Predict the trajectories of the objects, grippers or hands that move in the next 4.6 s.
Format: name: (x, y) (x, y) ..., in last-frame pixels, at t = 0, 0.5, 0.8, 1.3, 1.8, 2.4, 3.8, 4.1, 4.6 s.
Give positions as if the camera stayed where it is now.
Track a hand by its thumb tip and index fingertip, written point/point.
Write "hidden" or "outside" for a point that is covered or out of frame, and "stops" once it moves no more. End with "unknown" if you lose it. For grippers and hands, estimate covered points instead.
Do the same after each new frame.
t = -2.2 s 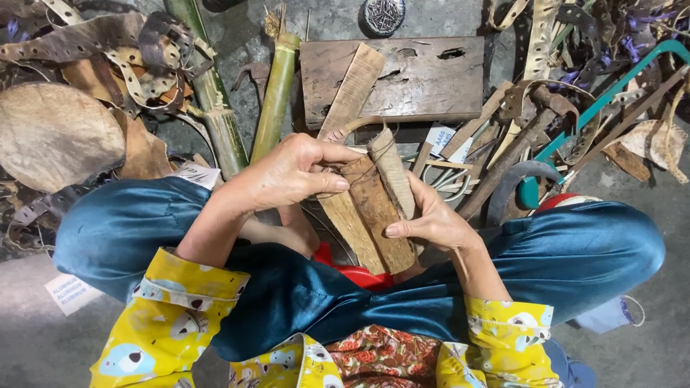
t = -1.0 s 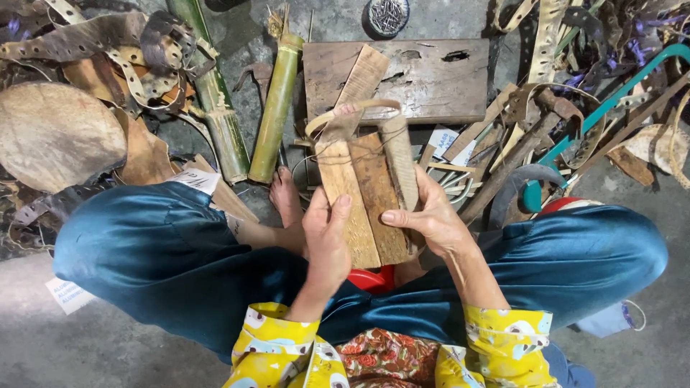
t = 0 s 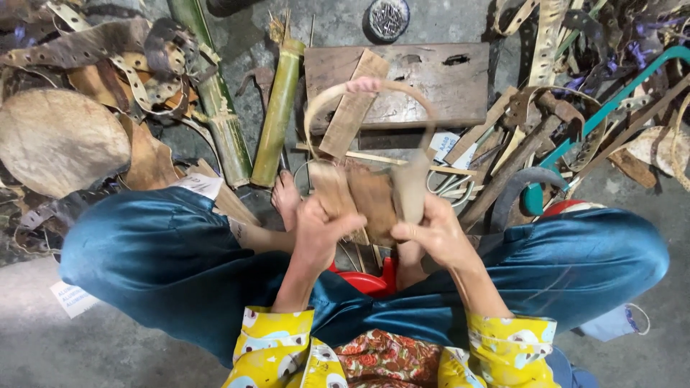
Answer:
wooden slats wired to a bamboo hoop: (369, 189) (407, 258) (398, 228) (398, 171) (387, 169) (380, 171) stops
left hand: (369, 225)/(347, 215) (376, 276)/(381, 253) (377, 245)/(387, 225) (382, 179)/(396, 166) (377, 193)/(381, 173) (383, 163)/(374, 147) (390, 182)/(377, 163) stops
right hand: (383, 232)/(392, 212) (424, 278)/(399, 257) (419, 244)/(401, 222) (406, 174)/(405, 171) (390, 200)/(394, 197) (388, 183)/(384, 165) (388, 188)/(389, 172) (386, 189)/(388, 173) (384, 193)/(386, 176)

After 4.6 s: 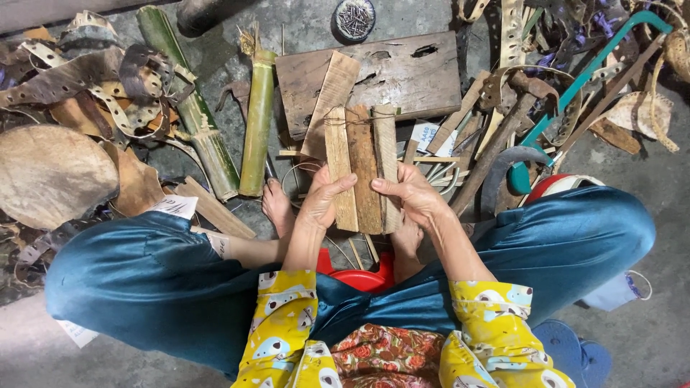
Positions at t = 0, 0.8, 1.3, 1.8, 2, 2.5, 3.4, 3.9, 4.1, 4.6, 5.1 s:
wooden slats wired to a bamboo hoop: (362, 166) (361, 171) (353, 187) (352, 194) (351, 196) (357, 218) (363, 234) (363, 237) (363, 235) (368, 242) (369, 239)
left hand: (367, 174)/(355, 154) (317, 136)/(302, 113) (350, 155)/(346, 155) (347, 157)/(344, 167) (343, 159)/(343, 171) (356, 179)/(349, 195) (362, 185)/(345, 201) (364, 183)/(357, 199) (364, 185)/(363, 192) (378, 195)/(385, 194) (380, 195)/(383, 202)
right hand: (365, 184)/(366, 168) (362, 196)/(364, 180) (356, 215)/(361, 201) (353, 223)/(361, 210) (353, 227)/(358, 211) (411, 129)/(391, 146) (432, 126)/(414, 150) (438, 123)/(417, 149) (435, 119)/(413, 147) (390, 107)/(384, 137) (364, 122)/(370, 153)

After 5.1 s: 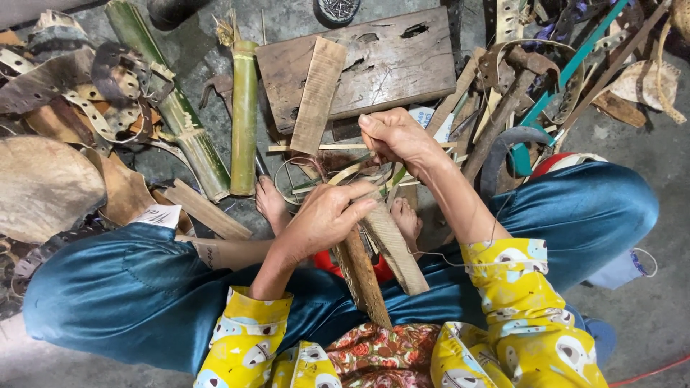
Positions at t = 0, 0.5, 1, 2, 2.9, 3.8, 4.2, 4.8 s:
wooden slats wired to a bamboo hoop: (367, 242) (369, 248) (343, 244) hidden (78, 213) (312, 160) (302, 176) (309, 168)
flat light-brown wooden slat: (208, 210) (208, 210) (208, 210) (208, 210) hidden (392, 145) (367, 156) (456, 121)
left hand: (375, 196)/(379, 202) (373, 205)/(380, 201) (335, 193)/(344, 189) unknown
right hand: (355, 117)/(364, 149) (345, 125)/(355, 154) (315, 109)/(329, 131) (276, 192)/(275, 197) (275, 162)/(273, 161) (401, 185)/(429, 124) (386, 193)/(410, 129) (439, 135)/(493, 74)

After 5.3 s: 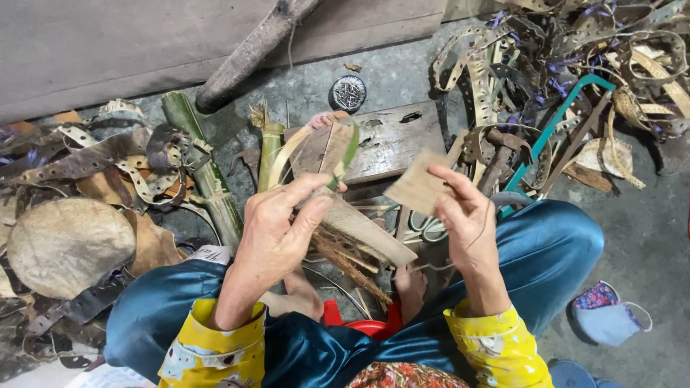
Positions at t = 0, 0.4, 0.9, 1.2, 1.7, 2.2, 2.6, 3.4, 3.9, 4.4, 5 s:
wooden slats wired to a bamboo hoop: (347, 221) (341, 225) (345, 229) (343, 232) (344, 234) (341, 231) (349, 236) (342, 226) (349, 235) (350, 244) (355, 252)
flat light-brown wooden slat: (424, 185) (417, 204) (394, 206) (398, 204) (390, 212) (399, 211) (419, 195) (392, 228) (398, 208) (392, 217) (392, 221)
left hand: (325, 201)/(332, 181) (330, 204)/(338, 182) (334, 210)/(345, 191) (339, 212)/(347, 193) (362, 223)/(348, 197) (369, 230)/(352, 205) (371, 232)/(363, 211) (368, 216)/(360, 194) (370, 217)/(357, 201) (372, 222)/(361, 203) (378, 230)/(372, 204)
right hand: (439, 203)/(435, 166) (451, 195)/(449, 183) (429, 203)/(421, 204) (432, 199)/(422, 202) (422, 211)/(411, 213) (425, 211)/(414, 212) (444, 194)/(432, 196) (425, 217)/(419, 213) (428, 207)/(422, 201) (416, 214)/(409, 207) (414, 217)/(405, 209)

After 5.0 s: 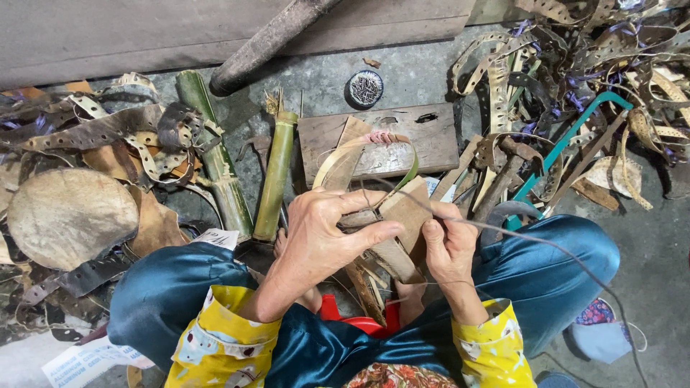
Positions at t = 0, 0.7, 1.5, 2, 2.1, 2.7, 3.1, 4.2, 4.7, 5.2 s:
wooden slats wired to a bamboo hoop: (372, 246) (369, 250) (373, 258) (385, 307) (390, 319) (401, 311) (388, 305) (364, 268) (369, 273) (369, 280)
flat light-brown wooden slat: (410, 218) (404, 219) (408, 220) (447, 301) (449, 317) (444, 312) (431, 299) (407, 266) (416, 272) (427, 268)
left hand: (398, 226)/(393, 198) (395, 217)/(369, 230) (398, 222)/(367, 243) (429, 287)/(400, 267) (426, 295)/(392, 289) (419, 271)/(412, 270) (422, 265)/(404, 257) (381, 208)/(384, 212) (396, 205)/(389, 220) (394, 216)/(393, 231)
right hand: (430, 217)/(420, 207) (422, 222)/(411, 219) (426, 225)/(424, 195) (434, 266)/(430, 224) (431, 279)/(419, 236) (441, 267)/(437, 241) (421, 242)/(417, 218) (387, 213)/(385, 197) (392, 170)/(389, 134) (456, 138)/(437, 160)

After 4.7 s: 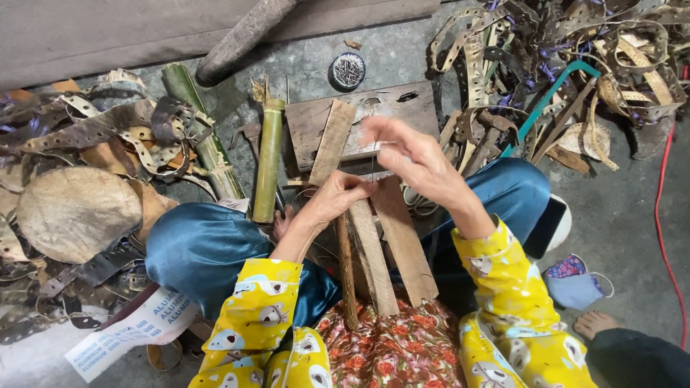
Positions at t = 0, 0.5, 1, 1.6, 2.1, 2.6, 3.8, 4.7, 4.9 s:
wooden slats wired to a bamboo hoop: (362, 244) (363, 249) (358, 259) (356, 264) (356, 264) (362, 266) (365, 292) (370, 285) (365, 285)
flat light-brown wooden slat: (403, 239) (413, 236) (391, 251) (387, 257) (390, 256) (400, 257) (397, 283) (400, 274) (397, 270)
left hand: (384, 182)/(377, 196) (382, 192)/(381, 206) (365, 202)/(358, 216) (354, 211)/(376, 194) (374, 201)/(388, 188) (382, 206)/(396, 194) (370, 253)/(385, 222) (375, 251)/(390, 230) (370, 248)/(384, 225)
right hand: (377, 152)/(372, 120) (434, 118)/(419, 140) (413, 148)/(397, 160) (402, 151)/(388, 162) (412, 147)/(396, 156) (432, 141)/(412, 155) (351, 225)/(353, 225) (369, 234)/(368, 236) (361, 225)/(359, 230)

